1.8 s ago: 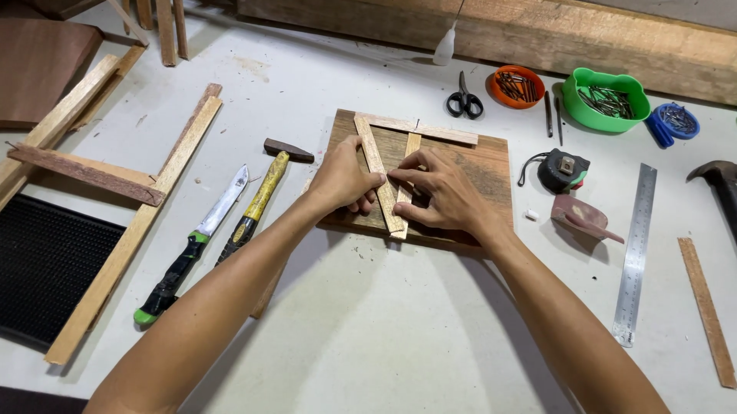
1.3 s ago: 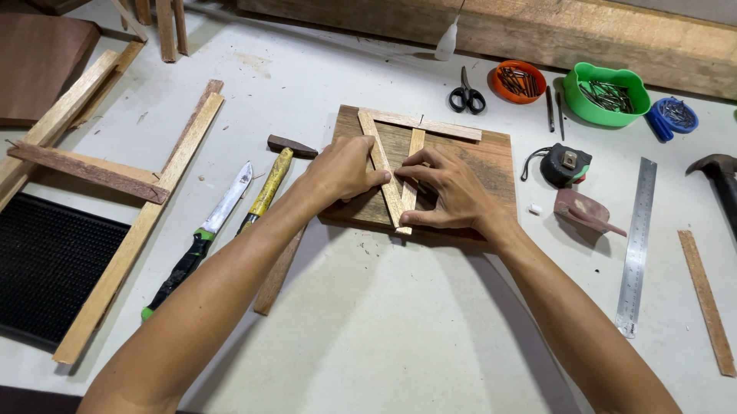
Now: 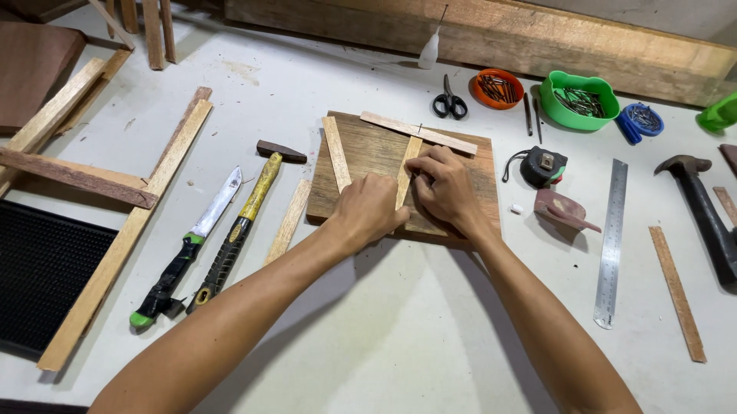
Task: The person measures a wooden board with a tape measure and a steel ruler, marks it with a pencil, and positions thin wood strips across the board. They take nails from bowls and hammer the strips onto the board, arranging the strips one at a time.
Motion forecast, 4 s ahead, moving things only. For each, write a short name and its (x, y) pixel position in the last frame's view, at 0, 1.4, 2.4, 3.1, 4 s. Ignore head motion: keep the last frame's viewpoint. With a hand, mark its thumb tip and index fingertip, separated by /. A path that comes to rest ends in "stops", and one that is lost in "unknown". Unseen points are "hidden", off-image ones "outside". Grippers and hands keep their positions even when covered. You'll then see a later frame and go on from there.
T-shaped nailed wood strips: (412, 151) (108, 122) (115, 121) (126, 124) (126, 124)
tan thin wood strip: (287, 228) (287, 228) (287, 228) (287, 228) (282, 251)
left hand: (406, 214)/(383, 210) (92, 191)/(82, 158) (97, 172)/(92, 148) (90, 171)/(79, 186) (292, 233)/(274, 222)
right hand: (420, 174)/(410, 168) (156, 165)/(119, 130) (151, 157)/(125, 136) (181, 165)/(178, 157) (335, 198)/(346, 185)

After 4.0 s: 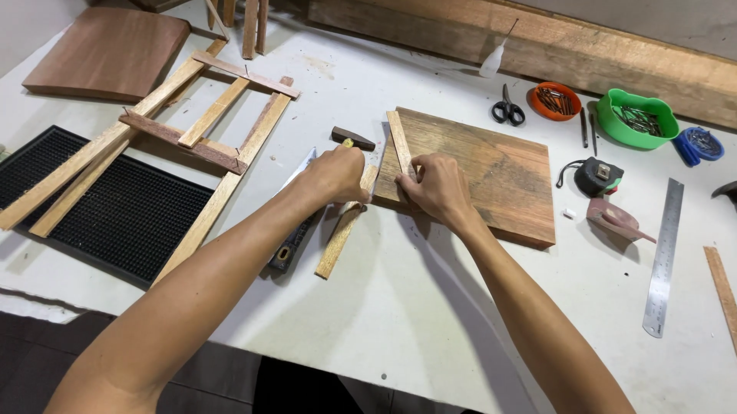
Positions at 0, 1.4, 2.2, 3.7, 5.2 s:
pale thin wood strip: (404, 155) (404, 155) (404, 155) (392, 155) (478, 137)
tan thin wood strip: (347, 221) (407, 153) (470, 164) (464, 162) (465, 187)
left hand: (362, 202)/(347, 191) (401, 125)/(407, 125) (473, 167)/(470, 151) (388, 151)/(392, 145) (465, 144)/(465, 131)
right hand: (401, 178)/(411, 168) (411, 156)/(400, 141) (478, 165)/(484, 136) (401, 172)/(409, 173) (464, 172)/(484, 135)

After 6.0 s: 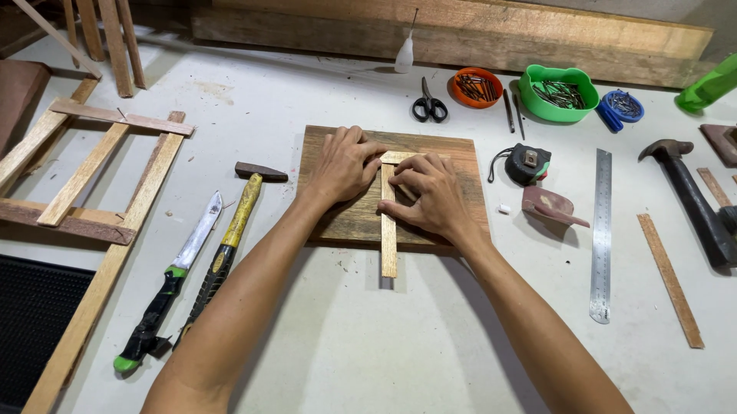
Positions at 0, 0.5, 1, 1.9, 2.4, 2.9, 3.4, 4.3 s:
tan thin wood strip: (388, 216) (388, 218) (386, 218) (387, 215) (386, 198) stops
left hand: (381, 160)/(384, 150) (381, 160)/(381, 151) (381, 161)/(371, 159) (386, 192)/(380, 158) (385, 187)/(381, 157) (386, 186)/(354, 199) (524, 237)/(491, 230) (636, 103)/(630, 103)
right hand: (378, 211)/(394, 187) (380, 210)/(394, 186) (377, 210)/(394, 180) (387, 227)/(395, 179) (391, 216)/(397, 175) (429, 195)/(433, 190) (565, 242)/(567, 232) (668, 118)/(664, 111)

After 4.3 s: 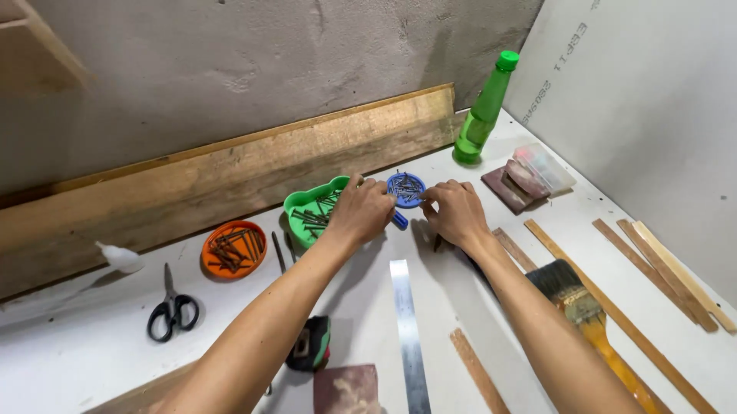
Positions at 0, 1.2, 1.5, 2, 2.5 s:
small nail: hidden (372, 272) outside outside outside
left hand: (391, 211)/(386, 212) (363, 275)/(353, 270) outside outside outside
right hand: (428, 211)/(423, 204) (385, 272)/(390, 268) outside outside outside

